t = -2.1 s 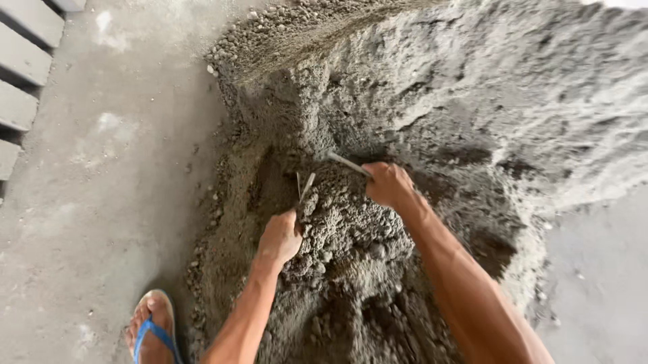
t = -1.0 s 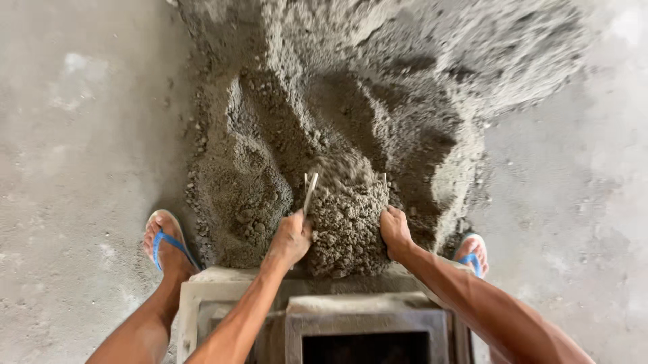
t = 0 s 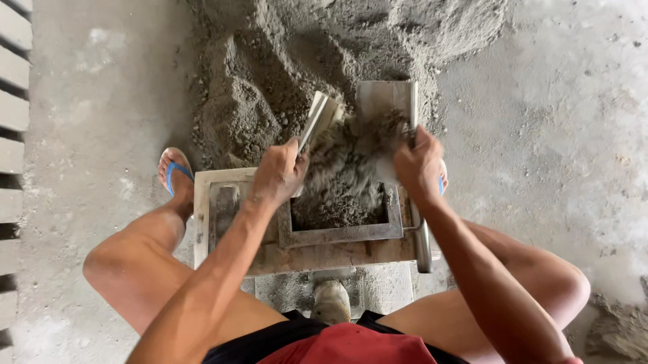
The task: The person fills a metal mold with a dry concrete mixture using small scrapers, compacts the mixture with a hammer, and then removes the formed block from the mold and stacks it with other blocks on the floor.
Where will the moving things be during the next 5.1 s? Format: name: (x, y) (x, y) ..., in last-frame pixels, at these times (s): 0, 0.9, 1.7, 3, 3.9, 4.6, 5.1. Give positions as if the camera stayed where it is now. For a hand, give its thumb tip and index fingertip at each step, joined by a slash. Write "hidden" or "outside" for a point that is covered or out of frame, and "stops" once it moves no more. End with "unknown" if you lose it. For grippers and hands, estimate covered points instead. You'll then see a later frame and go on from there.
ridged metal scraper: (318, 123) (308, 108) (288, 112) (309, 170) (302, 158) (327, 170) (246, 188)
flat metal scraper: (388, 111) (355, 134) (346, 148) (369, 166) (359, 175) (372, 261) (449, 216)
left hand: (305, 160)/(300, 150) (296, 129)/(296, 124) (282, 119)/(281, 125) (304, 222)/(298, 208) (294, 203)/(290, 186) (310, 194)/(320, 174) (240, 222)/(234, 197)
right hand: (409, 142)/(402, 153) (373, 125)/(368, 126) (349, 131)/(353, 135) (392, 206)/(372, 175) (393, 181)/(372, 182) (403, 248)/(382, 250) (455, 236)/(461, 248)

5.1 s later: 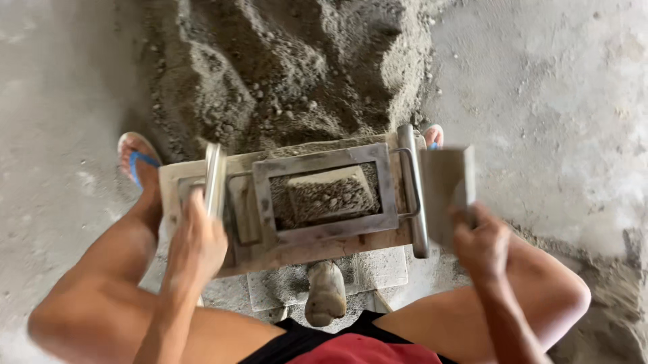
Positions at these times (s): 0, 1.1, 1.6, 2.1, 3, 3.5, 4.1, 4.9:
ridged metal scraper: (214, 182) (298, 101) stops
flat metal scraper: (448, 192) (354, 91) stops
wooden press block with handle: hidden hidden hidden (161, 358) (54, 355) (287, 207) (340, 200) (328, 213)
steel rod hammer: (413, 192) (413, 192) (413, 192) (413, 192) (413, 192) (413, 192) (423, 237) (373, 255)
left hand: (211, 225)/(201, 195) (223, 120)/(233, 128) (233, 183)/(242, 185) (92, 250)/(94, 235) (58, 362)/(42, 342) (325, 227)/(302, 188) (384, 225)/(366, 191) (326, 250)/(296, 182)
right hand: (456, 219)/(461, 231) (423, 110)/(418, 95) (414, 174)/(410, 168) (151, 194)/(163, 194) outside (416, 229)/(428, 204) (416, 256)/(420, 249) (350, 247)/(353, 262)

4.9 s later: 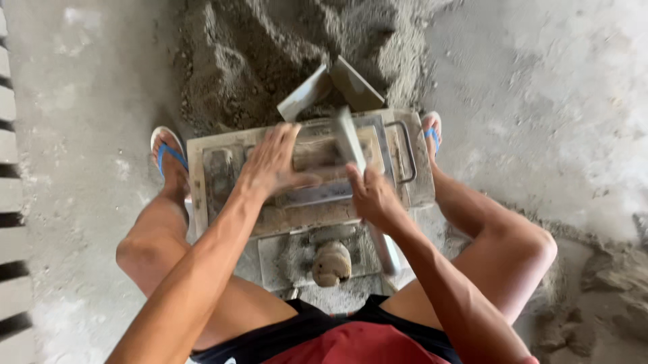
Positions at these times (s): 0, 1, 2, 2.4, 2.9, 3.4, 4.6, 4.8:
wooden press block with handle: (326, 157) (320, 161) (326, 163) (333, 158) (292, 144) (109, 299) hidden hidden
steel rod hammer: (366, 190) (371, 192) (383, 229) (401, 163) stops
left hand: (325, 187)/(299, 133) (309, 183)/(287, 137) (321, 192)/(303, 141) (347, 180)/(334, 148) (301, 171)/(290, 139) (155, 301)/(117, 284) (294, 182)/(291, 154) (352, 186)/(331, 154)
right hand: (342, 170)/(347, 195) (349, 152)/(345, 186) (373, 199)/(366, 221) (413, 163)/(412, 172) (332, 162)/(314, 127) (133, 301)/(101, 286) (311, 168)/(314, 133) (330, 121)/(337, 96)

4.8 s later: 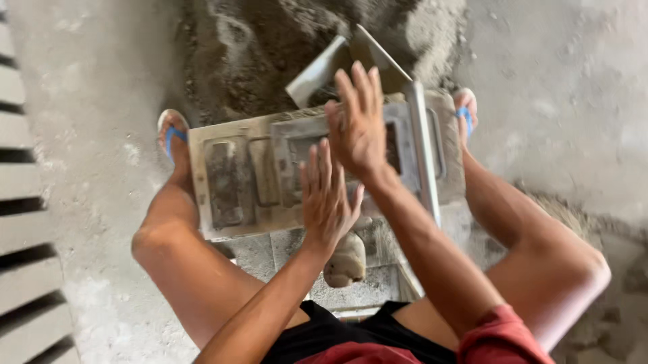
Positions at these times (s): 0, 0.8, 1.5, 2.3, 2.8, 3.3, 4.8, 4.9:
thin rectangular metal plate: hidden (581, 261) (507, 284) (619, 199) (457, 181) (297, 187) (397, 163) (360, 158)
left hand: (363, 192)/(339, 157) (617, 277)/(592, 271) (645, 266)/(611, 255) (470, 144)/(468, 123) (312, 163)/(312, 137) (237, 161)/(242, 132) (291, 158)/(293, 133) (276, 161)/(283, 136)
right hand: (338, 119)/(346, 90) (554, 285)/(553, 284) (493, 275)/(487, 283) (598, 224)/(622, 221) (436, 198)/(458, 195) (300, 190)/(332, 157) (392, 172)/(414, 169) (366, 169)/(387, 168)

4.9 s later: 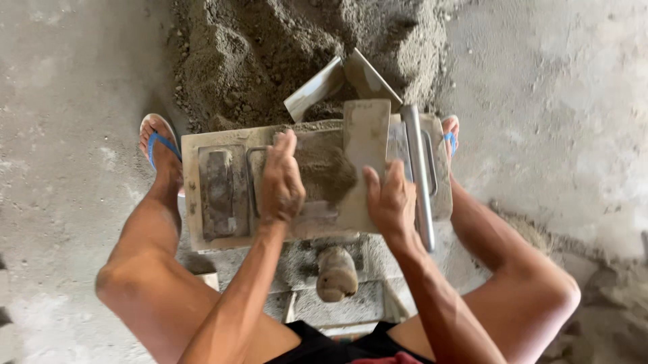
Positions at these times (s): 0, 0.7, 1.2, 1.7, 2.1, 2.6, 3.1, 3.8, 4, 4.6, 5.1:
thin rectangular metal plate: (364, 165) (396, 177) (398, 148) (494, 128) (434, 207) (578, 190) (550, 279) hidden hidden hidden hidden
dark metal press lid with handle: (222, 192) (222, 192) (222, 192) (222, 192) (222, 192) (222, 192) (222, 192) (222, 192) (222, 192) (222, 192) (201, 189)
left hand: (285, 167)/(290, 142) (311, 170)/(306, 144) (315, 166)/(310, 140) (349, 117)/(340, 80) (447, 189)/(461, 169) (513, 158)/(512, 155) (622, 252)/(593, 242) (413, 88)/(417, 90) (386, 85)/(394, 85) (198, 199)/(163, 210) (211, 199)/(175, 190)
right hand: (371, 176)/(390, 175) (409, 184)/(436, 165) (411, 157)/(413, 148) (501, 169)/(498, 147) (435, 230)/(437, 213) (581, 224)/(591, 202) (548, 308)/(558, 287) (409, 150)/(398, 123) (413, 112)/(404, 98) (279, 227)/(270, 215) (427, 209)/(422, 206)

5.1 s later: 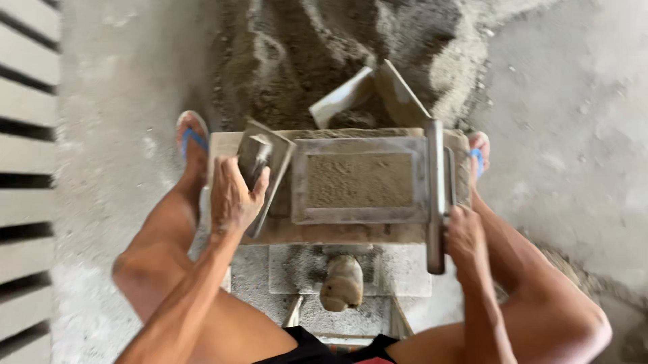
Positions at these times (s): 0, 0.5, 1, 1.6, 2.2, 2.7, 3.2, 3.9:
steel rod hammer: (435, 196) (440, 196) (443, 203) (442, 177) (372, 226) (376, 215) (381, 225) (372, 222)
dark metal press lid with handle: (257, 172) (373, 176) (372, 176) (362, 179) (352, 177) (354, 182) (359, 179) (354, 181)
left hand: (269, 178)/(242, 166) (384, 202)/(375, 172) (383, 202)/(379, 167) (376, 211)/(363, 159) (342, 221)/(330, 164) stops
right hand: (459, 214)/(454, 213) (459, 206)/(450, 207) (463, 212)/(463, 204) (423, 191)/(428, 174) (361, 199)/(363, 221) (368, 196)/(367, 224) (368, 199)/(366, 226) (363, 202)/(364, 225)

